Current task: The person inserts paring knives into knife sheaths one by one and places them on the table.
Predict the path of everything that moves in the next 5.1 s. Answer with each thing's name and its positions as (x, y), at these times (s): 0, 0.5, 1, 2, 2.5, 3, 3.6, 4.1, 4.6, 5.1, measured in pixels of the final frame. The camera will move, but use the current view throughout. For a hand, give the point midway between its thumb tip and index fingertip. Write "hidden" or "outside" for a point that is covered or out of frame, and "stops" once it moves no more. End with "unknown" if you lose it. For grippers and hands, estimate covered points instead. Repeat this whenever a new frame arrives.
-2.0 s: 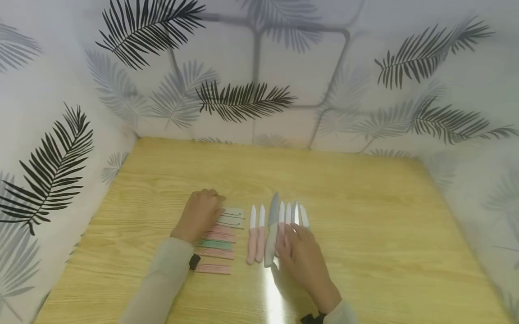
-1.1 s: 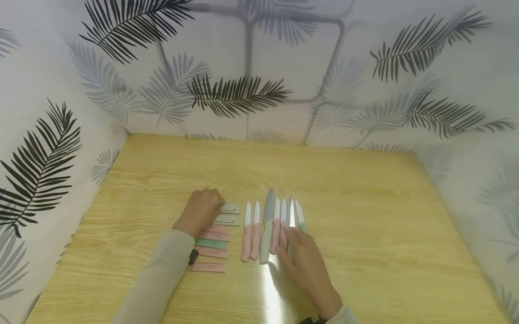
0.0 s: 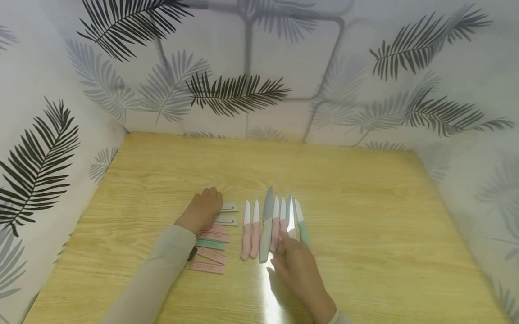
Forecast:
large white-handled knife: (267, 224) (267, 224) (267, 224) (266, 223) (262, 223) (264, 220) (276, 217) (283, 228) (286, 233) (286, 235)
white knife sheath: (226, 206) (225, 201) (223, 200) (218, 201) (216, 202) (217, 203) (216, 201) (217, 200) (226, 202) (227, 204)
right hand: (277, 239) (277, 235) (274, 222) (267, 222) (265, 223) (265, 221) (277, 220) (283, 227) (289, 231) (287, 235)

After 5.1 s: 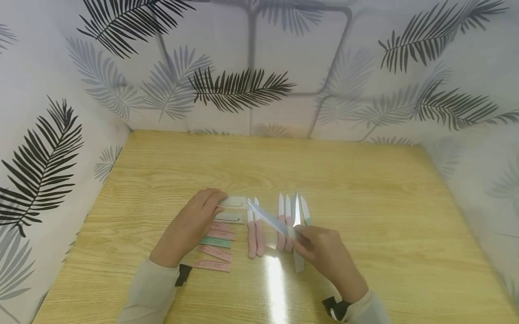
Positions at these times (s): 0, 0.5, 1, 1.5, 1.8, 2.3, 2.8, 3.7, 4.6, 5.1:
large white-handled knife: (292, 233) (292, 233) (292, 232) (292, 233) (295, 228) (292, 230) (285, 231) (280, 234) stops
white knife sheath: (232, 202) (233, 204) (233, 204) (233, 205) (233, 208) (238, 214) (249, 224) (256, 228) stops
left hand: (229, 200) (229, 202) (230, 202) (229, 203) (229, 203) (234, 209) (243, 218) (248, 220) (251, 221) (252, 219)
right hand: (293, 233) (294, 233) (294, 231) (294, 231) (298, 230) (297, 228) (289, 232) (282, 235) stops

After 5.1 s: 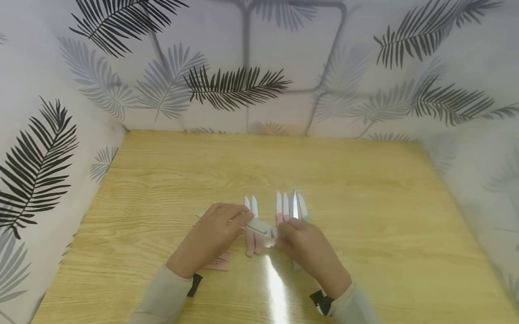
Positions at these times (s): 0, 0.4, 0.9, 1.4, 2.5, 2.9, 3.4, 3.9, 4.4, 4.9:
large white-handled knife: (276, 233) (311, 233) (337, 254) (336, 261) (332, 257) stops
white knife sheath: (256, 227) (297, 212) (329, 231) (328, 236) (328, 234) stops
left hand: (249, 217) (232, 209) (231, 213) (228, 213) (228, 209) (230, 210) (230, 212) (231, 209) stops
right hand: (278, 233) (314, 236) (335, 257) (335, 262) (327, 249) (324, 251) (318, 253) (316, 255) stops

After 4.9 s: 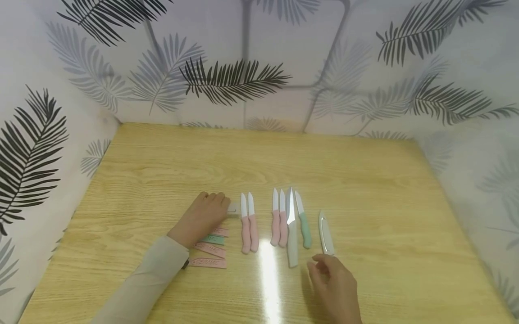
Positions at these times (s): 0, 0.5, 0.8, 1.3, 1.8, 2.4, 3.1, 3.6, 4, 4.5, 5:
large white-handled knife: (292, 227) (292, 227) (292, 227) (292, 227) (293, 226) (292, 226) (296, 222) (300, 224) (292, 237) stops
white knife sheath: (233, 209) (235, 203) (235, 209) (238, 211) (238, 217) (239, 218) (241, 216) (239, 216) stops
left hand: (227, 204) (232, 200) (234, 206) (237, 209) (237, 213) (238, 215) (239, 211) (238, 210) stops
right hand: (308, 254) (308, 252) (302, 243) (292, 240) (289, 239) (290, 239) (301, 239) (308, 236) (306, 242) stops

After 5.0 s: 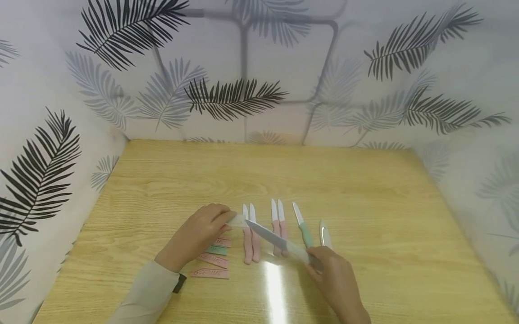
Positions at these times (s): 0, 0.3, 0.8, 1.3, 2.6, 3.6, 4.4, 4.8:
large white-handled knife: (290, 247) (291, 247) (290, 247) (292, 247) (272, 248) (272, 247) (299, 241) (348, 252)
white knife sheath: (238, 221) (239, 221) (238, 222) (238, 225) (251, 242) (252, 241) (273, 222) (333, 226)
left hand: (236, 217) (237, 218) (236, 217) (236, 219) (248, 231) (250, 230) (230, 211) (219, 220)
right hand: (305, 252) (305, 251) (305, 253) (306, 250) (287, 249) (283, 246) (305, 247) (346, 255)

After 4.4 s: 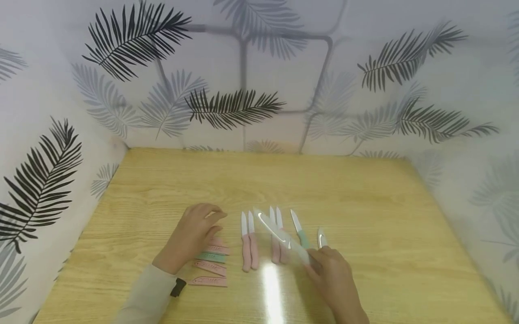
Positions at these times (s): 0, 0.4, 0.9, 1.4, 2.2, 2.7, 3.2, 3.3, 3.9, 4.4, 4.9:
large white-handled knife: (297, 248) (346, 259) (351, 270) (350, 273) stops
white knife sheath: (272, 227) (331, 231) (340, 246) stops
pink knife sheath: (216, 241) (216, 241) (216, 241) (216, 241) (216, 241) (214, 235) (223, 232) (225, 234) (228, 237) (219, 240) (214, 240)
left hand: (229, 217) (218, 227) (211, 232) (210, 231) (209, 231) (213, 229) (216, 227) (216, 228) (220, 231) (216, 235) (215, 237)
right hand: (304, 253) (344, 261) (352, 281) (350, 285) (350, 274) (333, 247) (309, 247) (293, 246) (260, 242) (255, 238) (253, 237)

